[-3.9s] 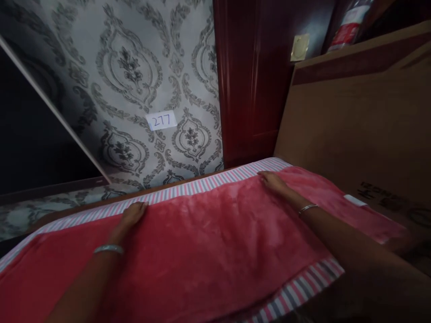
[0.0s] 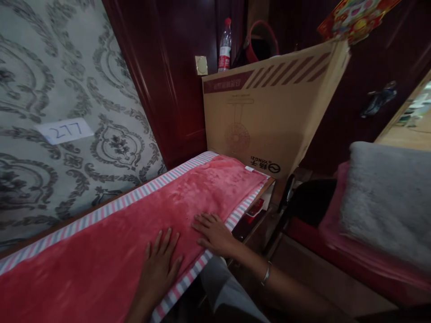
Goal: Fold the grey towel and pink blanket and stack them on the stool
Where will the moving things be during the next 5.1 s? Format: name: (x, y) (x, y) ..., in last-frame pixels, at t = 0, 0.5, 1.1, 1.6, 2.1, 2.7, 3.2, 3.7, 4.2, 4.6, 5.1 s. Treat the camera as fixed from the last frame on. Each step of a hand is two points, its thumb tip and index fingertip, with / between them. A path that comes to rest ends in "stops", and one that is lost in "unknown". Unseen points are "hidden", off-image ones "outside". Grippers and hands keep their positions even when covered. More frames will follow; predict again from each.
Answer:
pink fleece blanket: (114, 256) (114, 256) (138, 246) (130, 244) (135, 229) (141, 217) (146, 209) (145, 210) (148, 207) (147, 205) (166, 193)
left hand: (177, 254)/(178, 234) (176, 254)/(178, 236) (182, 261)/(184, 256) (184, 263)/(187, 260) (179, 199)/(180, 192) (218, 200)/(216, 185) (218, 200)/(216, 185) unknown
right hand: (195, 245)/(190, 227) (249, 190)/(240, 181) (252, 190)/(244, 187) (249, 171)/(247, 165) (229, 161)/(230, 157) unknown

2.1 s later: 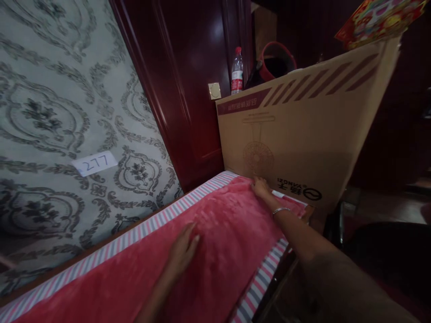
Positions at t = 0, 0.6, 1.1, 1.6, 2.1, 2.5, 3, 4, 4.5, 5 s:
pink fleece blanket: (145, 278) (153, 261) (158, 251) (157, 251) (159, 250) (158, 249) (172, 245) stops
left hand: (196, 234)/(197, 223) (242, 235)/(239, 214) (243, 235)/(239, 214) unknown

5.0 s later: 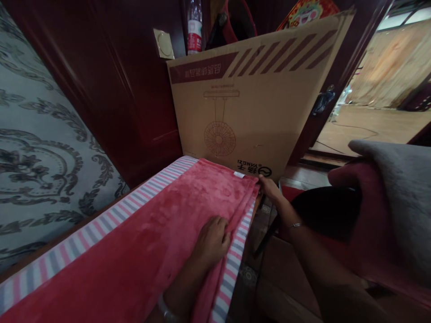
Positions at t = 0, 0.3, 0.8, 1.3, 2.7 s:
pink fleece blanket: (101, 289) (102, 289) (101, 292) (99, 299) (87, 300)
left hand: (224, 233)/(228, 232) (224, 233)/(229, 232) (230, 237)/(231, 236) (229, 230)/(232, 232) (208, 224)/(200, 205)
right hand: (251, 182)/(249, 185) (252, 185)/(246, 183) (246, 175)/(249, 181) (250, 179)/(250, 178) (217, 183)/(216, 175)

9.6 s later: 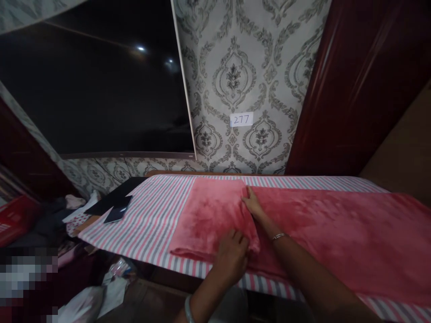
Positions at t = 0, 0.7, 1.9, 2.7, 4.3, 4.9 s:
pink fleece blanket: (286, 229) (297, 231) (289, 233) (288, 231) (287, 228) (281, 223)
left hand: (241, 251)/(248, 247) (247, 262)/(250, 244) (173, 246)/(177, 226) (168, 242)/(168, 225) (206, 197)/(200, 189) (211, 201)/(206, 191)
right hand: (241, 196)/(244, 183) (242, 206)/(245, 191) (244, 227)/(241, 207) (239, 232)/(238, 208) unknown

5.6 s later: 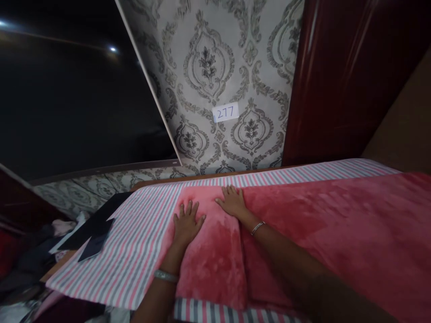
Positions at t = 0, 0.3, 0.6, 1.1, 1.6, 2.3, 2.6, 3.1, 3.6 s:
pink fleece blanket: (286, 231) (286, 231) (286, 231) (286, 231) (286, 231) (286, 231) (286, 231) (286, 226) (281, 223)
left hand: (203, 216)/(197, 203) (204, 216)/(196, 204) (204, 215)/(196, 203) (204, 199)/(197, 190) (203, 199)/(197, 191) (211, 187)/(204, 180) (249, 200)/(246, 189) (249, 201)/(247, 190) (250, 204)/(248, 192)
right hand: (216, 199)/(223, 188) (217, 198)/(224, 188) (209, 222)/(216, 201) unknown

